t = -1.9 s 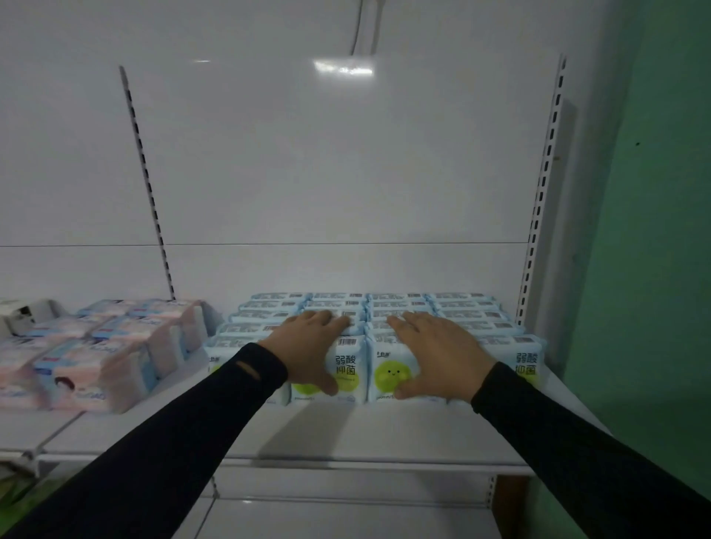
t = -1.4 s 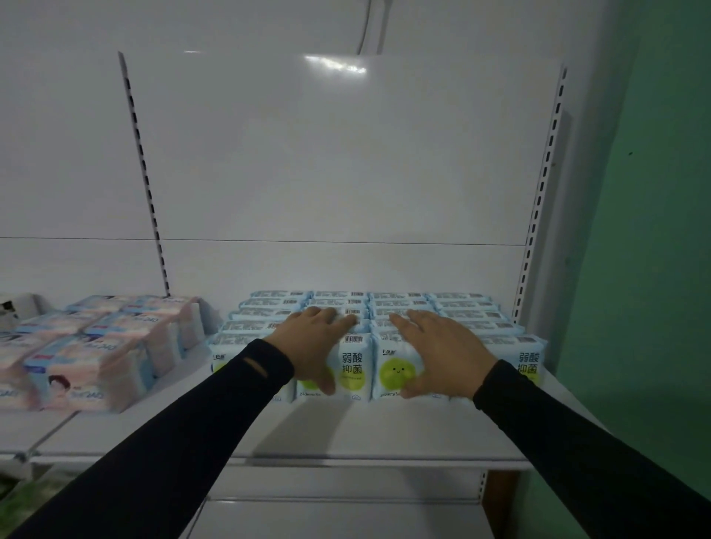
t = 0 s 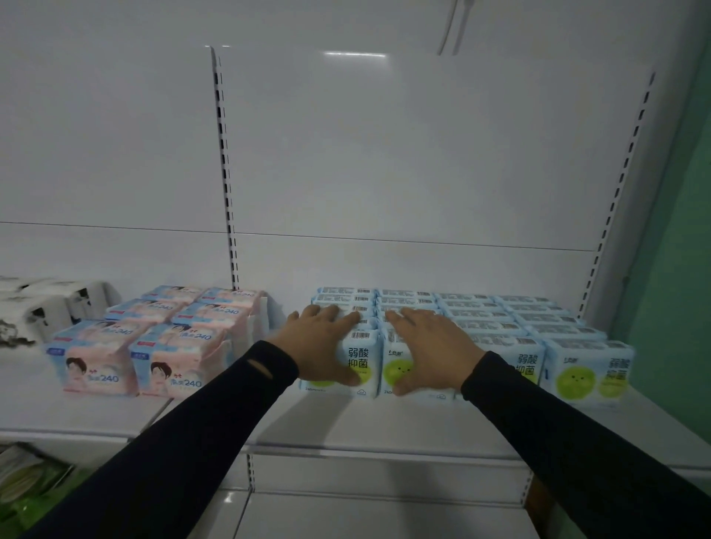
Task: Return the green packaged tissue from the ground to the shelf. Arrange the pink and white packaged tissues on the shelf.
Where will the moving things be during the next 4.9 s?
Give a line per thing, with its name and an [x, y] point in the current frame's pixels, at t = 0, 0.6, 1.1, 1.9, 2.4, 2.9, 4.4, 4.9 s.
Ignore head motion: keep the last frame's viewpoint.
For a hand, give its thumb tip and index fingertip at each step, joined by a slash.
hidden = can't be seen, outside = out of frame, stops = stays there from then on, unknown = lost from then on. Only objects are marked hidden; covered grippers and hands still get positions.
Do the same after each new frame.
pink tissue pack: [98, 360] [98, 360] [98, 360] [98, 360] [98, 360] [98, 360] [110, 362] [120, 360]
left hand: [362, 380]/[362, 309] [353, 381]/[353, 306] [358, 382]/[357, 305] [361, 332]/[342, 293] [259, 332]/[256, 311] [116, 391]/[114, 356] [106, 386]/[136, 315] [98, 382]/[135, 308]
right hand: [390, 391]/[387, 307] [398, 389]/[387, 306] [466, 389]/[463, 295] [445, 361]/[453, 295] [396, 330]/[417, 281] [310, 393]/[337, 345] [174, 390]/[187, 316] [160, 388]/[203, 328]

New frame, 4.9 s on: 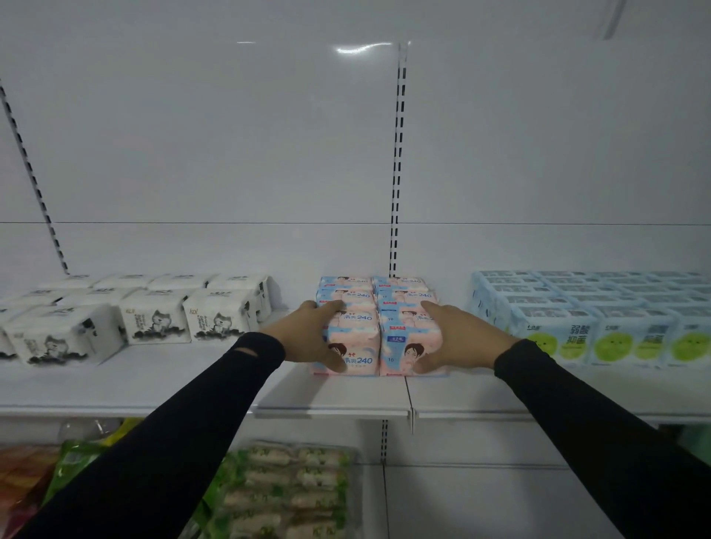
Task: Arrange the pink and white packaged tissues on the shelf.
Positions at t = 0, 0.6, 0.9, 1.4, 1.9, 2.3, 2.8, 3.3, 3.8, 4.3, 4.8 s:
left hand: [345, 365]/[344, 298] [355, 368]/[363, 299] [355, 365]/[363, 298] [365, 330]/[353, 287] [359, 299]/[344, 283] [362, 293]/[347, 275] [368, 357]/[365, 301] [373, 350]/[363, 299] [311, 306]/[293, 286] [77, 332]/[78, 308] outside/[24, 286]
right hand: [411, 368]/[415, 313] [408, 369]/[403, 297] [408, 369]/[402, 298] [397, 337]/[405, 288] [394, 299]/[397, 286] [397, 293]/[402, 275] [402, 358]/[404, 300] [397, 349]/[406, 295] [390, 309]/[397, 271] [217, 318]/[248, 279] [138, 307]/[178, 275]

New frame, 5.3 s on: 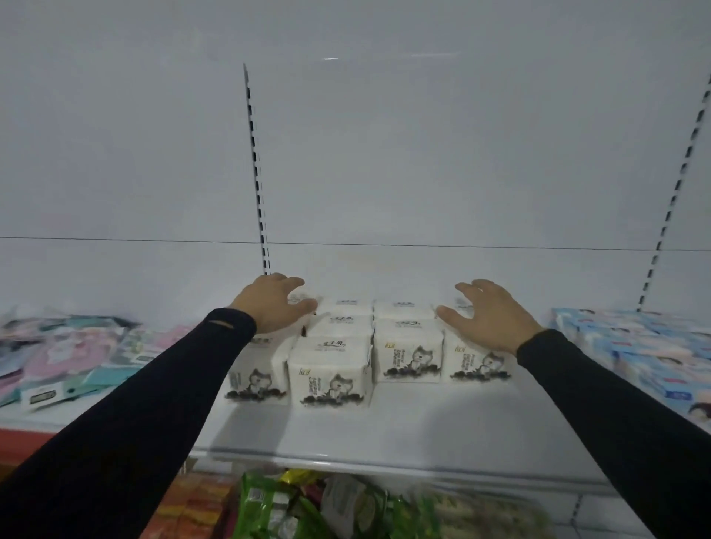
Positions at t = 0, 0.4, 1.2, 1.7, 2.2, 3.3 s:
white tissue pack with cat print: [408, 352] [408, 352] [407, 350] [412, 348] [412, 348] [410, 336]
left hand: [315, 301]/[302, 280] [327, 310]/[315, 310] [416, 367]/[407, 313] [416, 361]/[426, 314] [404, 374]/[411, 318] [267, 396]/[281, 318]
right hand: [439, 308]/[458, 284] [428, 314]/[444, 315] [454, 371]/[467, 304] [463, 372]/[466, 308] [459, 369]/[467, 308] [320, 391]/[335, 322]

